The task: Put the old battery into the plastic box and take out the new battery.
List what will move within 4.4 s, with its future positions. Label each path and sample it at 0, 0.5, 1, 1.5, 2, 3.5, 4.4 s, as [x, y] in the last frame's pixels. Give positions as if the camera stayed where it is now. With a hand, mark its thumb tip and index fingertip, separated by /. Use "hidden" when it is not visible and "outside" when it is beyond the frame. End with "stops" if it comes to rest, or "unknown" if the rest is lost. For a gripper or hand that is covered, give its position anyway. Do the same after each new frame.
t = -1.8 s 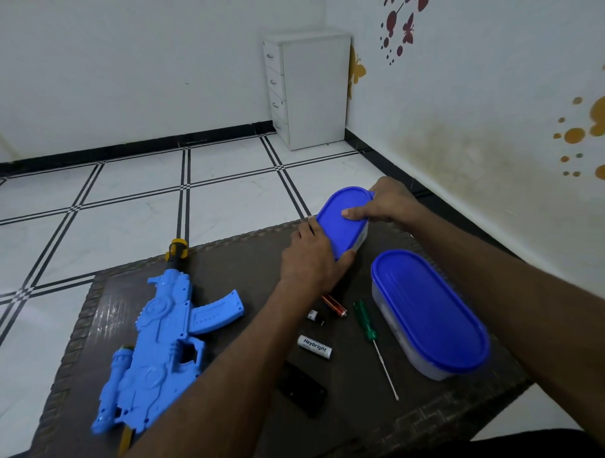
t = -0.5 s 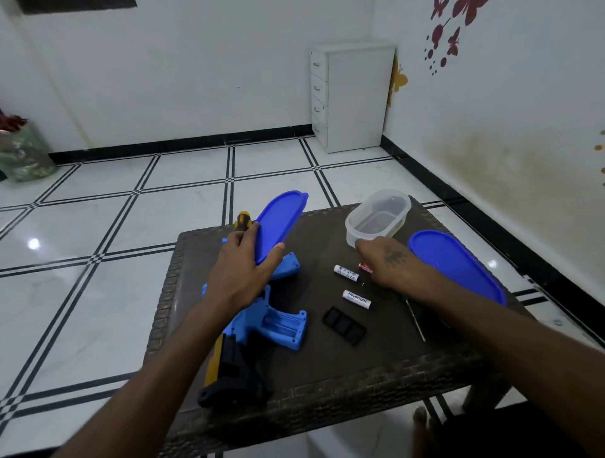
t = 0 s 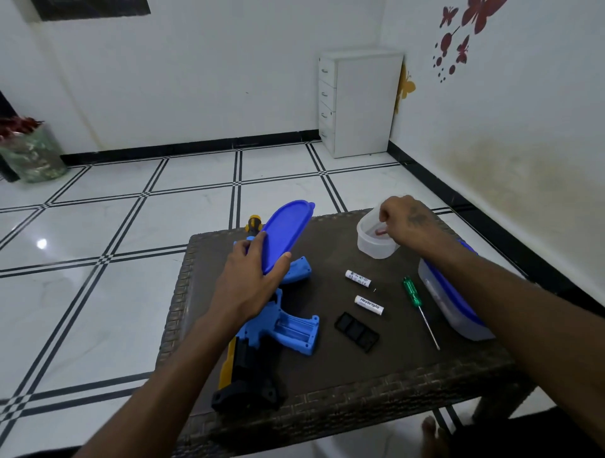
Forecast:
small blue oval lid: [285, 234] [291, 234] [290, 237] [293, 223] [312, 227] [394, 215] [389, 218]
small clear plastic box: [375, 236] [375, 236] [375, 236] [375, 236] [375, 236] [411, 225] [388, 238]
white battery: [358, 279] [352, 278] [353, 257] [387, 230] hidden hidden hidden
left hand: [286, 252]/[263, 225] [290, 252]/[268, 226] [290, 253]/[268, 227] [295, 241]/[272, 216] [312, 242]/[290, 219] [402, 233]/[377, 206] [358, 231]/[361, 227]
right hand: [386, 227]/[385, 216] [354, 278]/[349, 269] [357, 252]/[357, 245] [382, 234]/[378, 230] [365, 295]/[365, 289] [414, 200]/[409, 195] [407, 213]/[419, 214]

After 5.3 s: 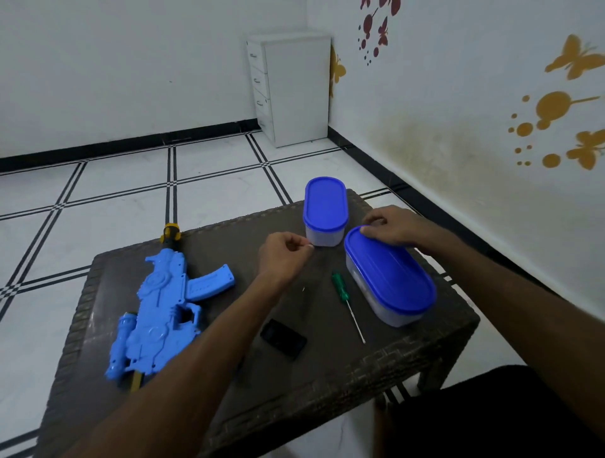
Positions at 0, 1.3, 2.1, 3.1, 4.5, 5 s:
large blue oval lid: [389, 269] [379, 276] [379, 274] [276, 265] [274, 271] [259, 270]
large clear plastic box: [383, 298] [384, 331] [379, 332] [370, 306] stops
left hand: [311, 248]/[313, 248] [419, 297]/[341, 249] [415, 296]/[346, 237] [305, 258]/[271, 249] [303, 263]/[261, 246] [289, 260]/[251, 245]
right hand: [361, 230]/[362, 223] [371, 243]/[389, 239] [401, 192]/[400, 233] [353, 319]/[353, 285] [352, 303]/[353, 292] [357, 273]/[355, 260]

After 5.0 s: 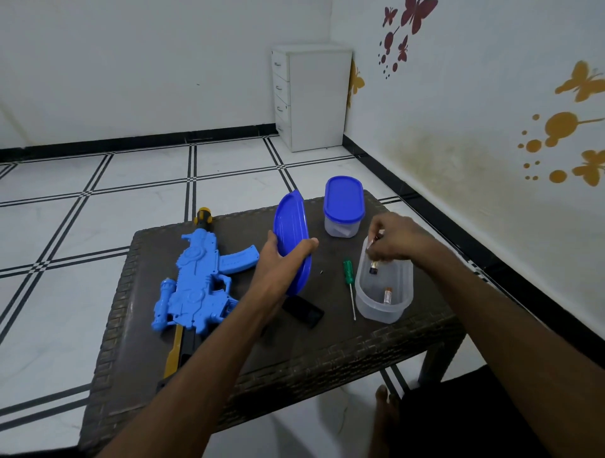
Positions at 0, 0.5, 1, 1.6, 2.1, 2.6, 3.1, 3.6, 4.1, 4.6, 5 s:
large blue oval lid: [292, 240] [242, 237] [254, 241] [268, 235] [257, 234] [293, 245] [385, 263] [391, 265] [399, 264] stops
orange and silver battery: [374, 264] [302, 272] [289, 270] stops
orange and silver battery: [388, 296] [388, 296] [388, 296] [387, 300] [328, 250] [314, 253] [301, 255] stops
left hand: [315, 237]/[279, 227] [268, 231]/[242, 230] [274, 235]/[245, 234] [291, 230]/[257, 231] [276, 227]/[253, 226] [312, 242]/[281, 236] [417, 278]/[358, 239] [423, 285]/[366, 233] [428, 284]/[374, 235] [431, 288]/[375, 237] [429, 281]/[380, 240]
right hand: [371, 257]/[370, 245] [299, 263]/[295, 253] [347, 241]/[345, 232] [379, 298]/[374, 273] [325, 239]/[326, 235] [335, 217]/[334, 224] [397, 232]/[396, 225] [409, 236]/[400, 231] [420, 234]/[409, 230] [415, 237]/[406, 232] [410, 240]/[405, 239]

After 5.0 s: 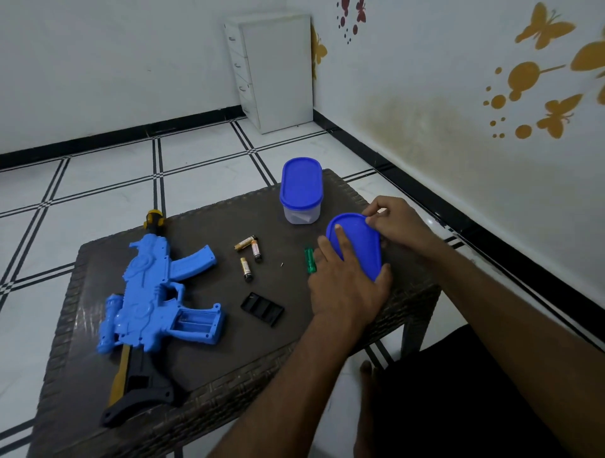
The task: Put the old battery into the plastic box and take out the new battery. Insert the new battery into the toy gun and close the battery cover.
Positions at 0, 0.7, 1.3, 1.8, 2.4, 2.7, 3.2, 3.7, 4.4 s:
large blue oval lid: [356, 251] [355, 257] [363, 229] stops
large clear plastic box: hidden [355, 301] [364, 262] [338, 265] [301, 270] stops
orange and silver battery: [245, 243] [245, 243] [245, 243] [245, 243] [234, 248] [191, 268] [187, 320] [188, 321] [190, 313]
left hand: [388, 262]/[336, 224] [331, 254]/[332, 256] [346, 229]/[342, 231] [222, 246]/[225, 238] [173, 308]/[178, 290] [179, 323]/[184, 294] [178, 333]/[186, 294] stops
right hand: [370, 219]/[365, 219] [371, 232]/[377, 246] [374, 205]/[377, 214] [274, 225]/[261, 226] [239, 245]/[231, 246] [197, 259]/[191, 251] [203, 324]/[201, 316] [203, 323]/[202, 304] [218, 294]/[221, 284]

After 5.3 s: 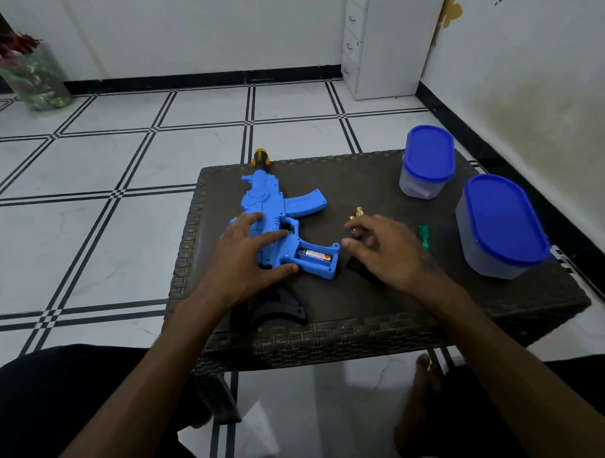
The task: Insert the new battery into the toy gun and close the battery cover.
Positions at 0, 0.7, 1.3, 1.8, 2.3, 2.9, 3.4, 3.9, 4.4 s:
orange and silver battery: hidden [350, 225] [332, 213] [324, 256] [329, 248] [313, 256] [316, 261] stops
left hand: [293, 268]/[285, 229] [302, 261]/[298, 230] stops
right hand: [340, 244]/[341, 227] [341, 228]/[349, 212] [329, 222]/[322, 203] [327, 257]/[319, 247] [328, 242]/[322, 228] [305, 267]/[305, 253] [331, 258]/[312, 249] [296, 254]/[300, 228] [360, 217]/[362, 199]

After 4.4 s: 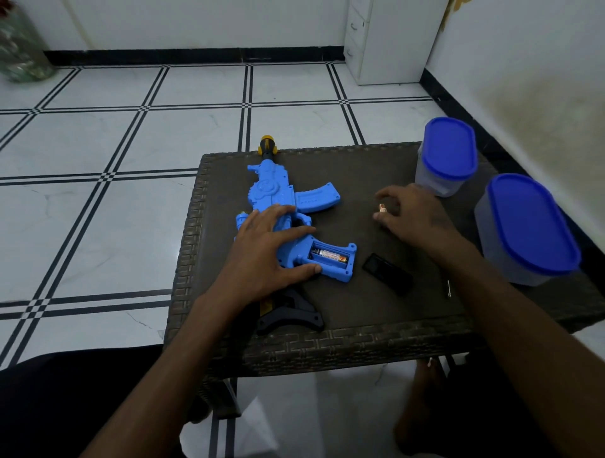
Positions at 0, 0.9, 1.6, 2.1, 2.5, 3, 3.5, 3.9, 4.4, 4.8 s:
orange and silver battery: [383, 210] [341, 242] [321, 254] [321, 255] [321, 255] [321, 256] [325, 255] stops
black battery cover: [388, 273] [388, 273] [388, 273] [388, 273] [388, 273] [388, 273] [388, 273] [388, 273] [389, 270] [390, 247]
right hand: [375, 214]/[377, 194] [343, 243]/[334, 221] [325, 256]/[311, 246] [324, 260]/[306, 261] [327, 255]/[302, 256] [325, 252]/[315, 258] [325, 254]/[308, 259] [378, 230]/[355, 229] [379, 283]/[380, 253] [396, 241]/[382, 230]

